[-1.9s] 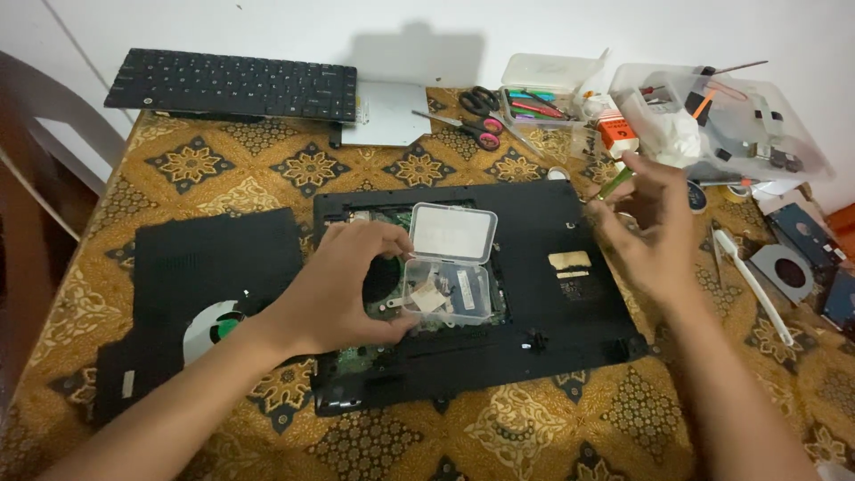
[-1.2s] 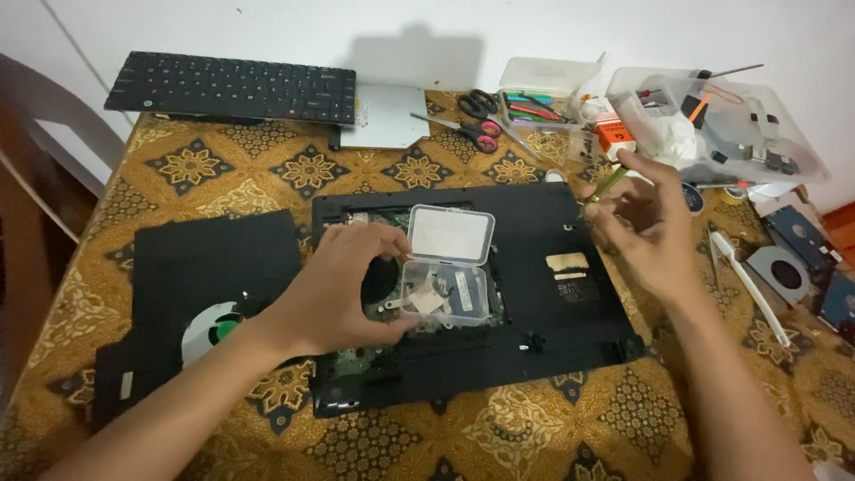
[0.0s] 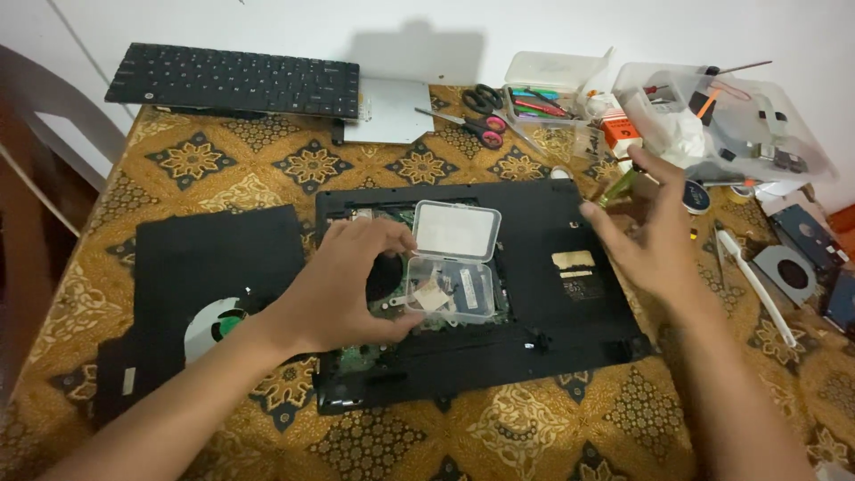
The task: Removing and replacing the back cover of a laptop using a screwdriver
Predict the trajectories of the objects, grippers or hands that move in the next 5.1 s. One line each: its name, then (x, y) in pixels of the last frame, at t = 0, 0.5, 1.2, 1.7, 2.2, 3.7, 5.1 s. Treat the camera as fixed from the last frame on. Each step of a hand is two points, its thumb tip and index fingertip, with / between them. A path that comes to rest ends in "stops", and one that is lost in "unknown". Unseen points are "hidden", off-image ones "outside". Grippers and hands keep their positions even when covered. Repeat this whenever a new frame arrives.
small clear plastic screw box: (453, 263) (452, 264) (453, 263) (430, 147) (450, 141) stops
green precision screwdriver: (619, 187) (623, 186) (623, 182) (676, 173) (636, 255) hidden (628, 276)
black laptop back cover with fan: (211, 294) (211, 294) (211, 294) (211, 294) (211, 294) (151, 280) (367, 150)
left hand: (421, 318)/(417, 255) (420, 320)/(416, 253) (420, 318)/(418, 253) (407, 202)/(383, 160) (428, 178)/(411, 135) (183, 377)/(173, 290) (323, 223)/(298, 204)
right hand: (587, 210)/(631, 153) (593, 215)/(636, 156) (594, 213)/(636, 151) (647, 188)/(687, 124) (653, 285)/(620, 227) (500, 295)/(486, 242) (422, 195)/(434, 157)

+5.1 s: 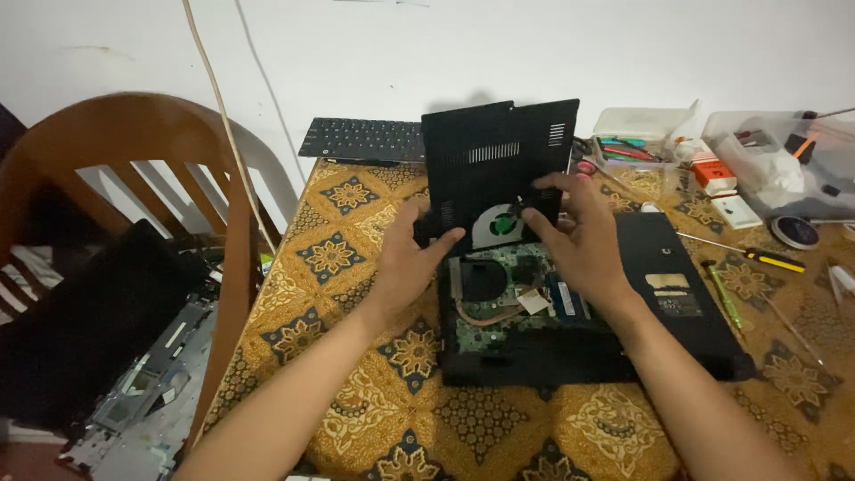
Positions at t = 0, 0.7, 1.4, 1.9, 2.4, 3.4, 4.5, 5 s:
black laptop back cover with fan: (494, 176) (493, 167) (507, 207) (524, 203) (525, 214) (527, 223) (532, 221) (534, 225)
left hand: (459, 229)/(440, 216) (428, 207)/(410, 190) (465, 241)/(405, 209) (500, 225)/(497, 251) (496, 237)/(489, 241) (504, 253)/(500, 250) (517, 252)/(509, 252) (521, 248)/(514, 246)
right hand: (532, 211)/(543, 182) (526, 217)/(525, 209) (561, 209)/(554, 192) (571, 220)/(573, 202) (574, 217)/(580, 206) (575, 220)/(613, 200) (577, 221)/(621, 198) (578, 226)/(622, 199)

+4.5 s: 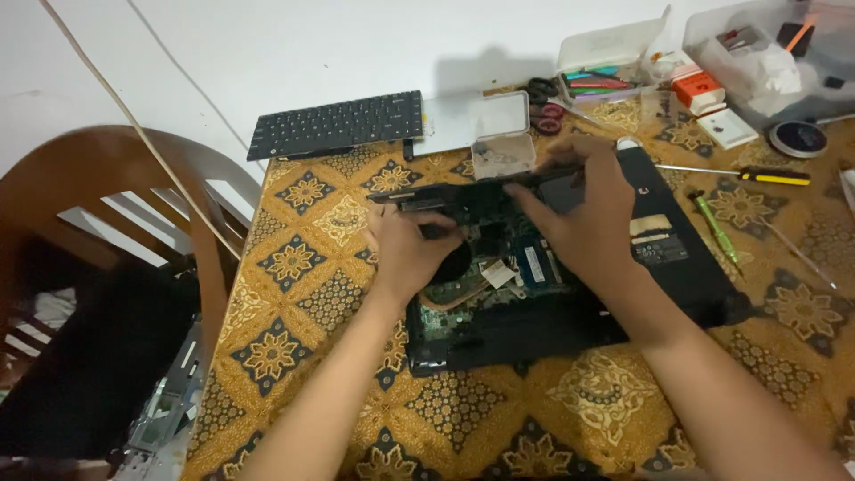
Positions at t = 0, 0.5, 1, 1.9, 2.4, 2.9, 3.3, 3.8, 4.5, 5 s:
left hand: (463, 226)/(457, 227) (463, 222)/(459, 220) (464, 230)/(458, 225) (462, 227)/(455, 230) (459, 233)/(447, 234) (457, 228)/(448, 228) (460, 209)/(445, 203) (438, 226)/(437, 226) (474, 235)/(450, 216) (468, 215)/(433, 193)
right hand: (515, 183)/(554, 148) (517, 188)/(555, 149) (519, 184)/(558, 147) (523, 191)/(557, 151) (527, 192)/(560, 164) (538, 184)/(572, 168) (540, 184)/(580, 172) (539, 186)/(582, 175) (535, 197)/(566, 184) (537, 199)/(571, 185)

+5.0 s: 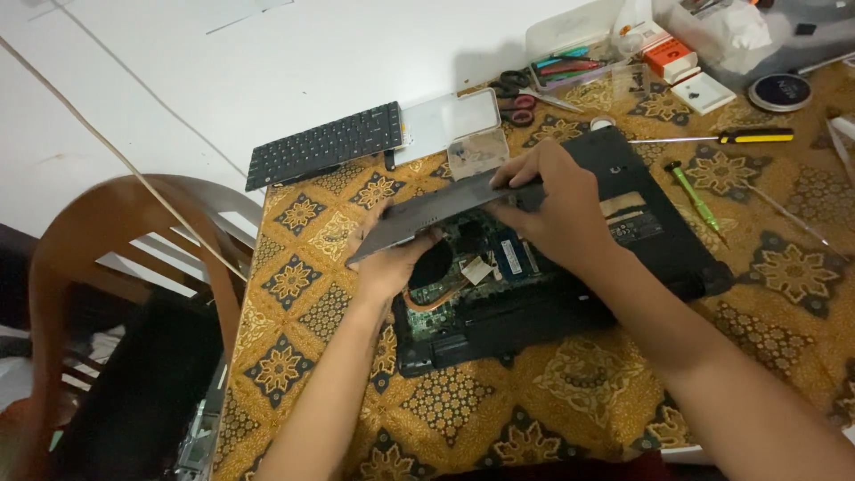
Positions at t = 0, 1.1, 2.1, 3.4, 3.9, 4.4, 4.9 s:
left hand: (438, 218)/(409, 200) (444, 225)/(399, 206) (446, 239)/(423, 224) (440, 230)/(395, 206) (435, 221)/(391, 201) (443, 236)/(403, 213) (443, 226)/(388, 210)
right hand: (491, 195)/(518, 178) (485, 207)/(518, 186) (496, 202)/(528, 183) (491, 200)/(527, 187) (493, 204)/(527, 183) (488, 207)/(521, 197) (498, 208)/(521, 194)

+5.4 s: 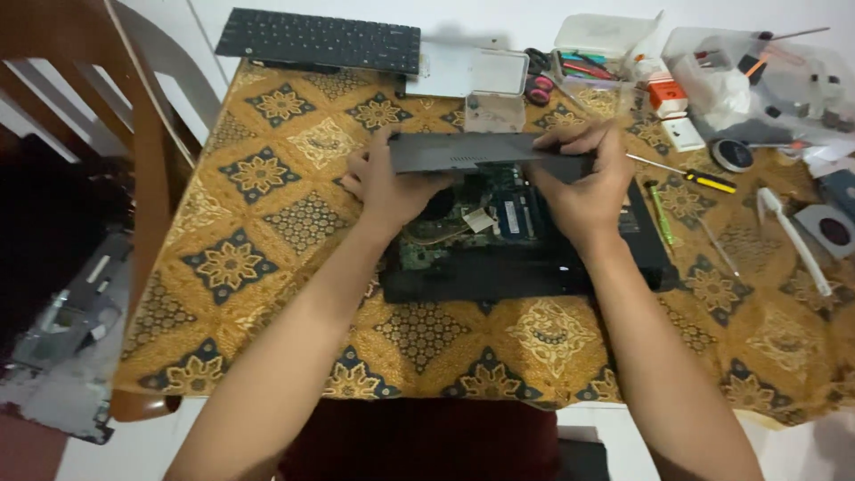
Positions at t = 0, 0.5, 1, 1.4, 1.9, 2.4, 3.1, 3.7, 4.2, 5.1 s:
black laptop back cover with fan: (478, 152) (480, 151) (477, 166) (469, 186) (464, 189) (465, 193) (462, 188) (466, 187) stops
left hand: (460, 180)/(401, 133) (470, 187)/(418, 133) (394, 187)/(402, 164) (383, 176)/(365, 176) (379, 161)/(393, 145) (398, 167)/(395, 136) (410, 225)/(411, 159) (435, 246)/(455, 186) (487, 231)/(508, 175) (478, 136)/(478, 119)
right hand: (526, 153)/(567, 153) (528, 151)/(571, 150) (537, 173)/(566, 156) (542, 211)/(564, 205) (512, 228)/(516, 198) (524, 235)/(522, 198) (518, 235)/(518, 201) (514, 250)/(502, 217) (525, 262)/(504, 227) (660, 227)/(652, 210)

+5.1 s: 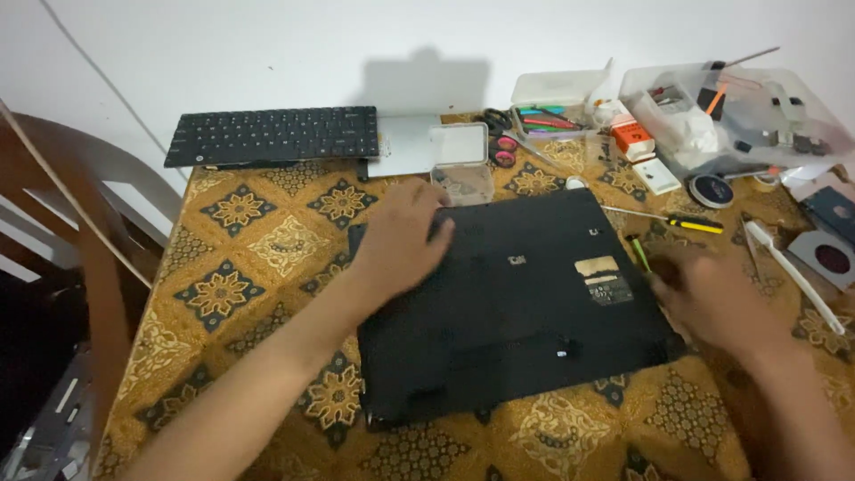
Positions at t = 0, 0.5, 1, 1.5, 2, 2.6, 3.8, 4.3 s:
green precision screwdriver: (641, 257) (627, 156) (600, 168) (597, 217) (588, 283) (579, 294) (568, 303) (576, 296)
left hand: (449, 222)/(446, 204) (480, 186)/(481, 186) (478, 185)/(481, 188) (514, 292)/(508, 294) (539, 325)/(537, 325) (545, 324)/(545, 324) (531, 331)/(532, 323) (521, 349)/(530, 326)
right hand: (656, 282)/(644, 263) (622, 185)/(633, 169) (594, 173)/(608, 169) (586, 227)/(634, 185) (582, 303)/(629, 260) (579, 315)/(614, 265) (550, 318)/(576, 261) (557, 329)/(595, 262)

